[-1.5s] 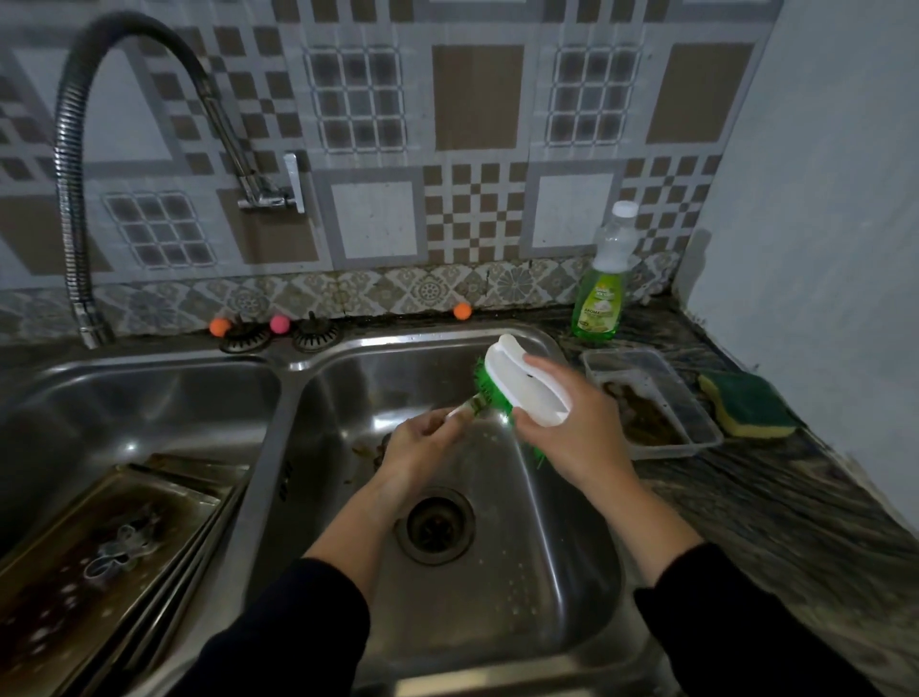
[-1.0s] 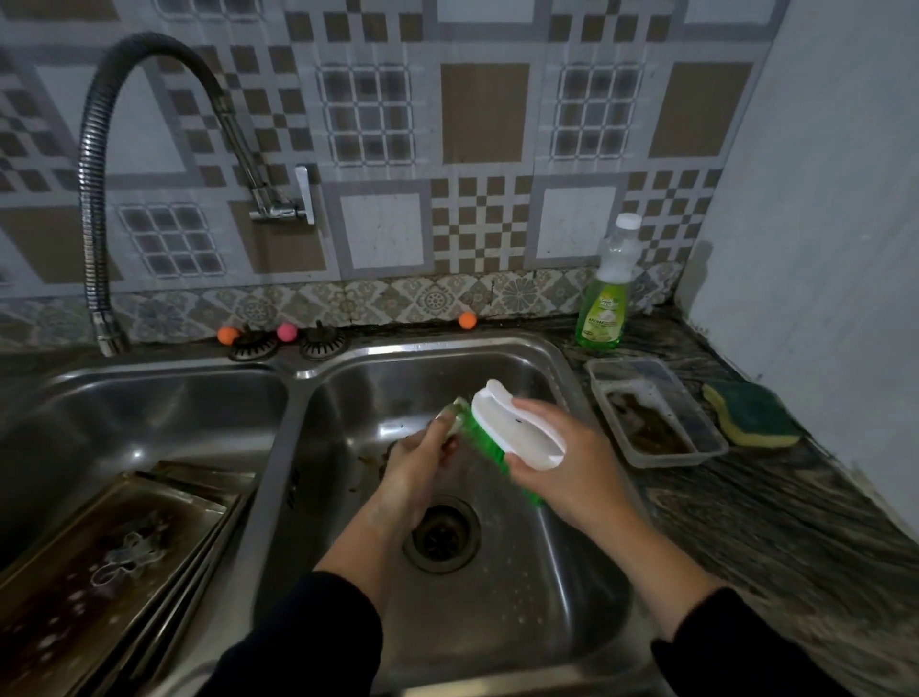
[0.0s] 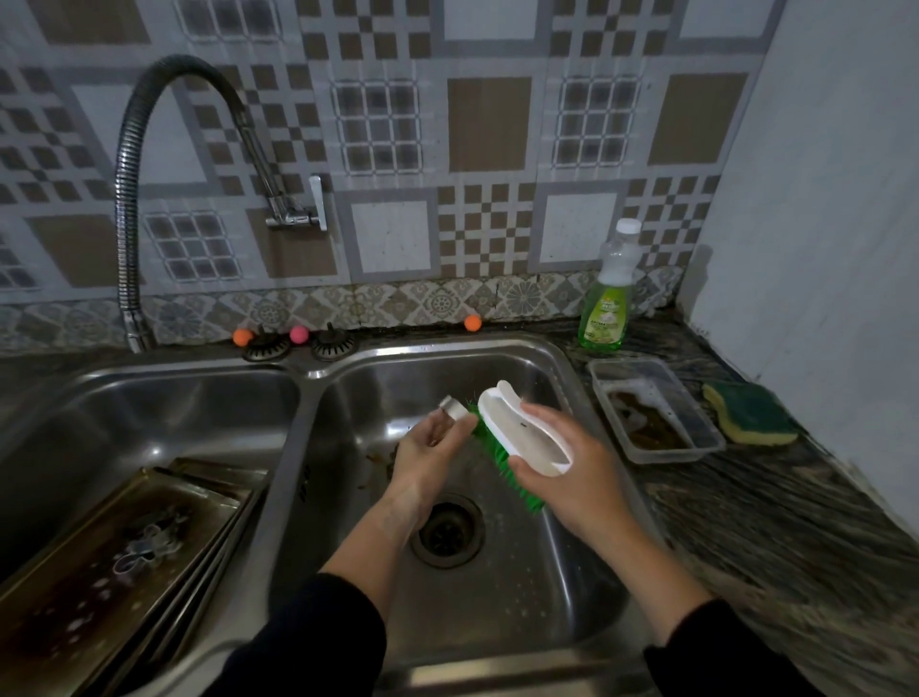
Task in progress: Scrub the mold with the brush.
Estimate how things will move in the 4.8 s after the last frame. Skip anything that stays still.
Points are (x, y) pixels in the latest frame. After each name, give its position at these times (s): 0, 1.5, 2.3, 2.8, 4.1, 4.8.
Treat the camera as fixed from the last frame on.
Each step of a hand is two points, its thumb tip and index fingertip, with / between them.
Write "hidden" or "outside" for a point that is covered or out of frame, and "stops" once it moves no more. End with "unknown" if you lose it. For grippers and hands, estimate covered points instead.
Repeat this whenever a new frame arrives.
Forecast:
white scrub brush with green bristles: (518, 435) (231, 399) (191, 441) (190, 441) (497, 427) (635, 371)
small metal cookie mold: (452, 411) (203, 435) (91, 519) hidden (114, 520) (114, 520)
flower-shaped metal cookie mold: hidden hidden hidden hidden (411, 481) (486, 425)
left hand: (476, 418)/(472, 426) (236, 453)/(219, 423) (117, 526)/(100, 502) (126, 501)/(108, 478) (426, 491)/(408, 470) (503, 442)/(478, 403)
right hand: (510, 462)/(518, 405) (225, 432)/(227, 375) (184, 469)/(196, 416) (182, 470)/(191, 416) (489, 452)/(497, 405) (620, 384)/(634, 343)

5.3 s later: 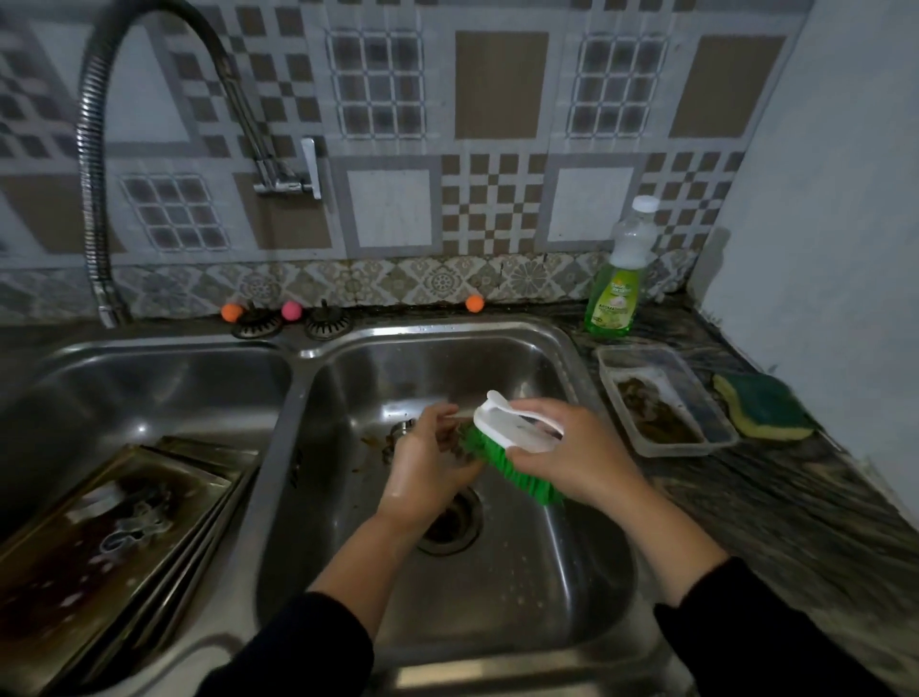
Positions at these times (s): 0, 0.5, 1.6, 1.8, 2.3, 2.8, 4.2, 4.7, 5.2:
white scrub brush with green bristles: (515, 438) (504, 445) (530, 440) (518, 396) (508, 414) (474, 405) (255, 412) (219, 418) (364, 387)
flower-shaped metal cookie mold: (458, 435) (444, 441) (456, 395) (450, 400) (452, 417) (438, 422) (93, 518) (82, 535) (72, 552)
left hand: (485, 460)/(460, 408) (467, 462)/(461, 416) (469, 410)/(453, 377) (476, 414)/(466, 376) (477, 432)/(465, 403) (459, 439)/(446, 406) (109, 527)/(88, 494) (108, 532)/(88, 492) (317, 396)/(317, 376)
right hand: (507, 452)/(504, 400) (496, 460)/(492, 405) (519, 429)/(529, 398) (511, 403)/(524, 354) (502, 425)/(512, 371) (466, 432)/(464, 374) (244, 435)/(254, 385) (210, 443)/(217, 391) (353, 404)/(367, 358)

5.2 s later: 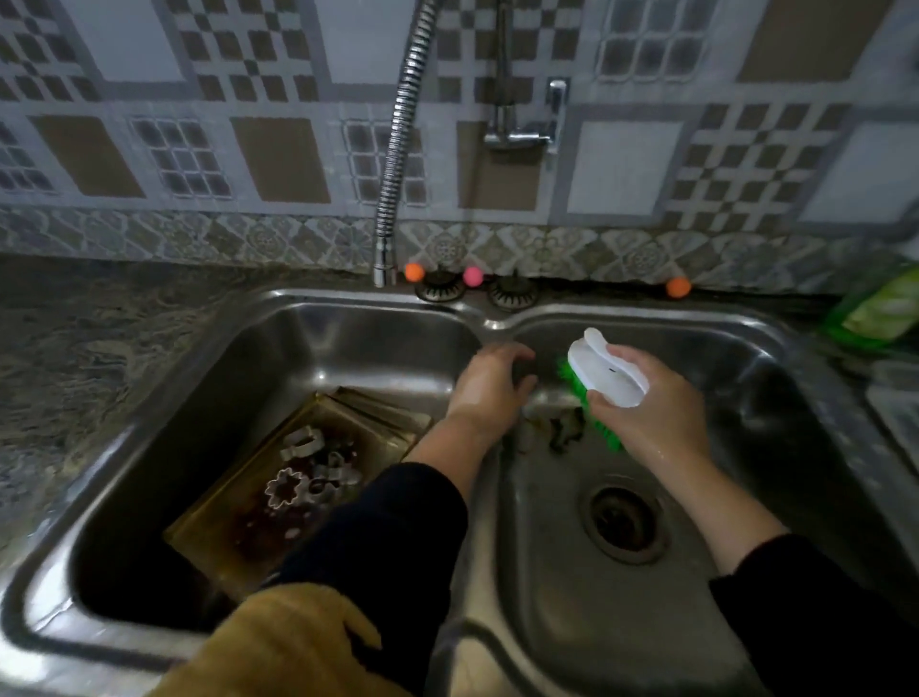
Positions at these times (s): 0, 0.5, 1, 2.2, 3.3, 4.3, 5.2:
white scrub brush with green bristles: (605, 378) (681, 413) (754, 402) (832, 463) (721, 553) (855, 547) (898, 531)
rounded metal cookie mold: (566, 428) (579, 417) (633, 406) (714, 452) (622, 519) (734, 509) (756, 505)
left hand: (531, 377)/(527, 354) (580, 422)/(568, 411) (638, 419)/(613, 389) (708, 446)/(720, 435) (634, 505)/(654, 484) (737, 522)/(768, 511) (757, 506)/(764, 480)
right hand: (592, 396)/(607, 345) (665, 430)/(682, 386) (730, 419)/(750, 371) (795, 482)/(797, 410) (692, 543)/(706, 473) (797, 568)/(821, 476) (845, 559)/(853, 466)

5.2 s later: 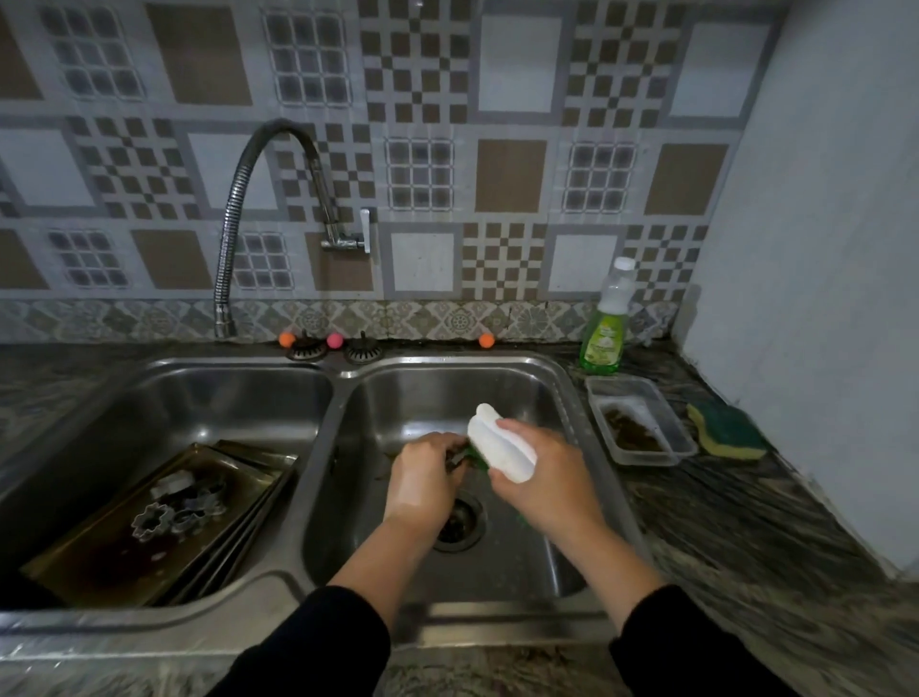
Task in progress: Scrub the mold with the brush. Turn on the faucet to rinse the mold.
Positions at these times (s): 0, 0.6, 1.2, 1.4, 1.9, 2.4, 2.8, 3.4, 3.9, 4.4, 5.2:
white scrub brush with green bristles: (500, 446) (666, 505) (696, 532) stops
rounded metal cookie mold: (459, 456) (522, 461) (459, 463) (330, 491) (164, 548) (170, 556) (170, 556) (170, 556) (170, 556) (170, 556) (212, 451)
flexible chrome faucet spout: (237, 190) (237, 190) (237, 190) (237, 190) (237, 190) (237, 190) (237, 190) (233, 186) (225, 189) (218, 221) (206, 237)
left hand: (464, 458)/(470, 442) (512, 471)/(508, 455) (449, 480)/(444, 462) (316, 510)/(302, 498) (130, 566)/(133, 549) (134, 520)/(151, 507) (177, 317)/(194, 298) (221, 284)/(207, 218) (212, 272)/(202, 215) (195, 323)/(212, 307) (197, 434)/(216, 426)
right hand: (493, 474)/(498, 420) (654, 526)/(678, 479) (498, 510)/(500, 472) (357, 547)/(373, 501) (230, 541)/(283, 476) (221, 556)/(279, 479) (248, 490)/(284, 446) (369, 225)/(366, 214) (371, 255)/(364, 251) (238, 433)/(250, 429) (227, 427)/(209, 448)

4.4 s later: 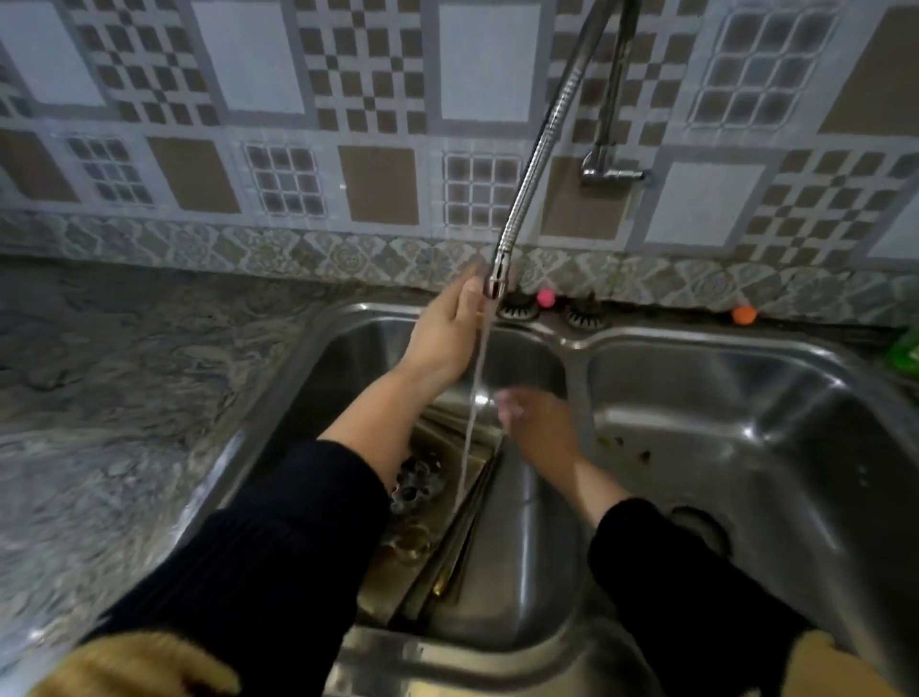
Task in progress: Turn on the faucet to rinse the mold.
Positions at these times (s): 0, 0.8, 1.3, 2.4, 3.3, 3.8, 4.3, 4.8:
rounded metal cookie mold: (411, 543) (461, 436) (454, 430) (468, 436) (480, 424) (700, 494) (775, 516) hidden
flexible chrome faucet spout: (547, 137) (535, 162) stops
left hand: (477, 283)/(482, 259) (442, 413)/(451, 402) (435, 410)/(435, 409) (447, 414)/(471, 408) (449, 413)/(463, 391) (582, 442)/(569, 415) (623, 463)/(580, 410) (623, 463)/(584, 410)
right hand: (489, 418)/(493, 410) (477, 410)/(459, 433) (468, 423)/(463, 409) (478, 434)/(481, 419) (476, 444)/(470, 407) (693, 518)/(708, 494) (764, 533)/(780, 526) (705, 484)/(720, 457)

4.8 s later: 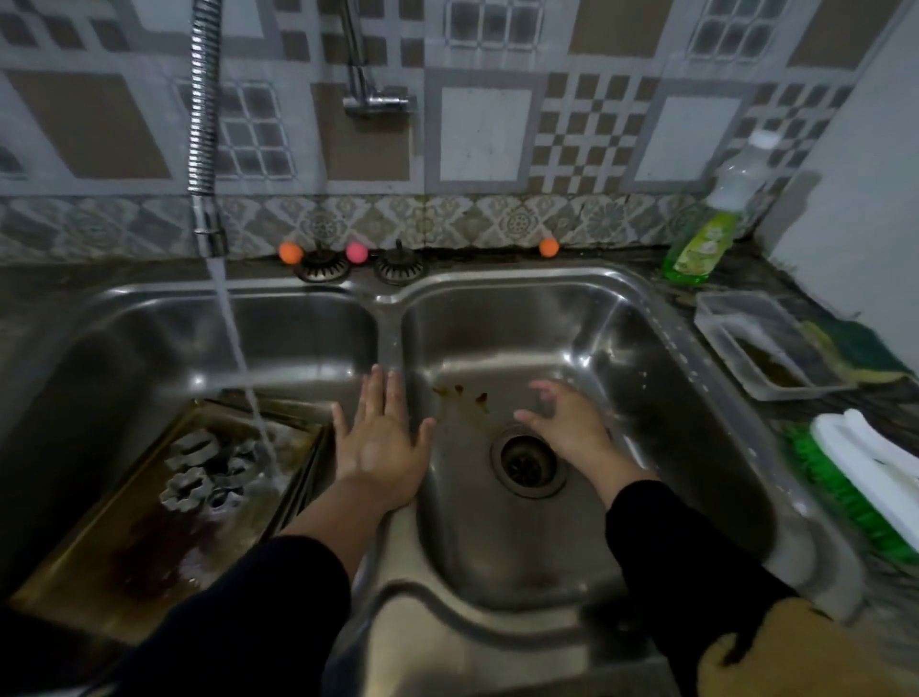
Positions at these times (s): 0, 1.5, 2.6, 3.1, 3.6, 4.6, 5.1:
small metal cookie mold: (192, 450) (267, 451) (243, 410) (296, 388) (587, 424) (599, 456) (599, 456)
left hand: (428, 412)/(388, 365) (248, 409)/(282, 413) (212, 386)/(251, 401) (285, 368)/(306, 361) (436, 410)/(402, 360) (420, 416)/(392, 369) (220, 508)/(224, 466)
right hand: (514, 413)/(529, 385) (257, 445)/(242, 462) (249, 396)/(235, 376) (298, 408)/(302, 389) (567, 436)/(576, 440) (471, 421)/(484, 406) (243, 499)/(237, 480)

